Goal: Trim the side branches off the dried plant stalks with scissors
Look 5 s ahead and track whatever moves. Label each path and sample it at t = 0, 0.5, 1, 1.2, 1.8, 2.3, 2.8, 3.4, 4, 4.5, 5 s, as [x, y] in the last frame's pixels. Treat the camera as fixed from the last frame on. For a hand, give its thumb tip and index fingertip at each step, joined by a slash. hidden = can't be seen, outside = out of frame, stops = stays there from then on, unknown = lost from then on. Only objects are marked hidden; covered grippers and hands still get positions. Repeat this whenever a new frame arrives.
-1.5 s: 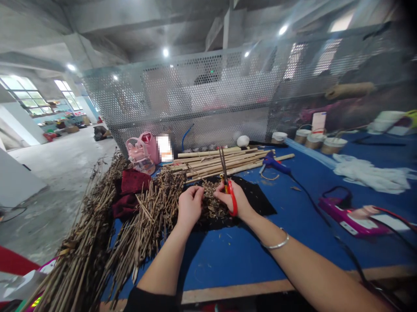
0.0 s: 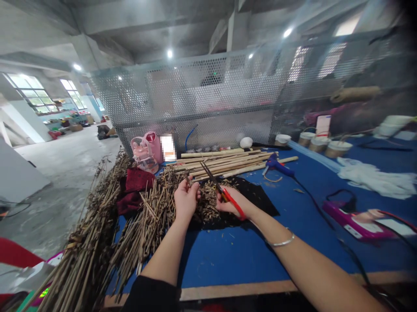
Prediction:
red and yellow scissors: [220, 189] [224, 192] [240, 178] [238, 177] [229, 177] [226, 184] [219, 193] stops
dried plant stalk: [199, 180] [199, 181] [201, 188] [199, 185] [194, 179] [203, 183] [214, 198] [212, 200] [211, 199] [210, 200] [209, 195]
left hand: [198, 182]/[193, 176] [195, 182]/[191, 178] [199, 191]/[198, 192] [197, 187]/[196, 189] [194, 187]/[190, 178] [200, 182]/[201, 182] [215, 194]/[216, 197] [213, 195]/[215, 199] [212, 196]/[215, 199] [210, 194]/[212, 199] [210, 194]/[214, 203]
right hand: [217, 207]/[220, 200] [226, 211]/[225, 202] [238, 195]/[239, 188] [235, 196]/[237, 189] [224, 197]/[227, 190] [220, 203]/[223, 196] [212, 207]/[219, 198] [209, 205]/[218, 202] [211, 206]/[219, 198] [211, 202]/[218, 201] [211, 206]/[217, 199]

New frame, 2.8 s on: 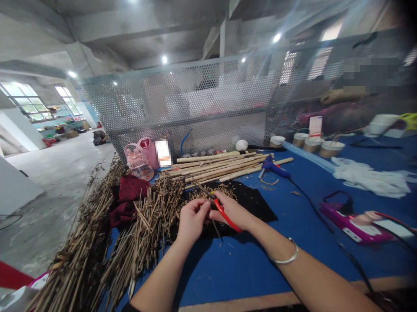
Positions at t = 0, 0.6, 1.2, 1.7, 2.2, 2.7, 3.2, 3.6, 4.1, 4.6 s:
left hand: [210, 203]/[211, 205] [208, 203]/[211, 207] [207, 204]/[211, 207] [205, 202]/[208, 207] [205, 203]/[209, 211] [205, 202]/[210, 208] [204, 203]/[208, 207] [202, 201]/[207, 203] [201, 200]/[206, 208] [205, 202]/[208, 203]

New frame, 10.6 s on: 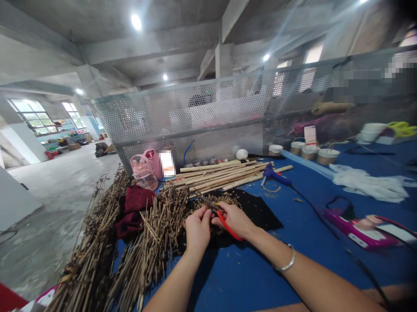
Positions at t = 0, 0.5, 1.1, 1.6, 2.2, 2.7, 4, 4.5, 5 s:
left hand: [211, 210]/[214, 208] [211, 209]/[217, 215] [209, 209]/[214, 210] [211, 209]/[216, 216] [210, 209]/[213, 209] [211, 211]/[214, 209] [210, 209]/[214, 209] [209, 209]/[214, 212] [210, 208]/[210, 209]

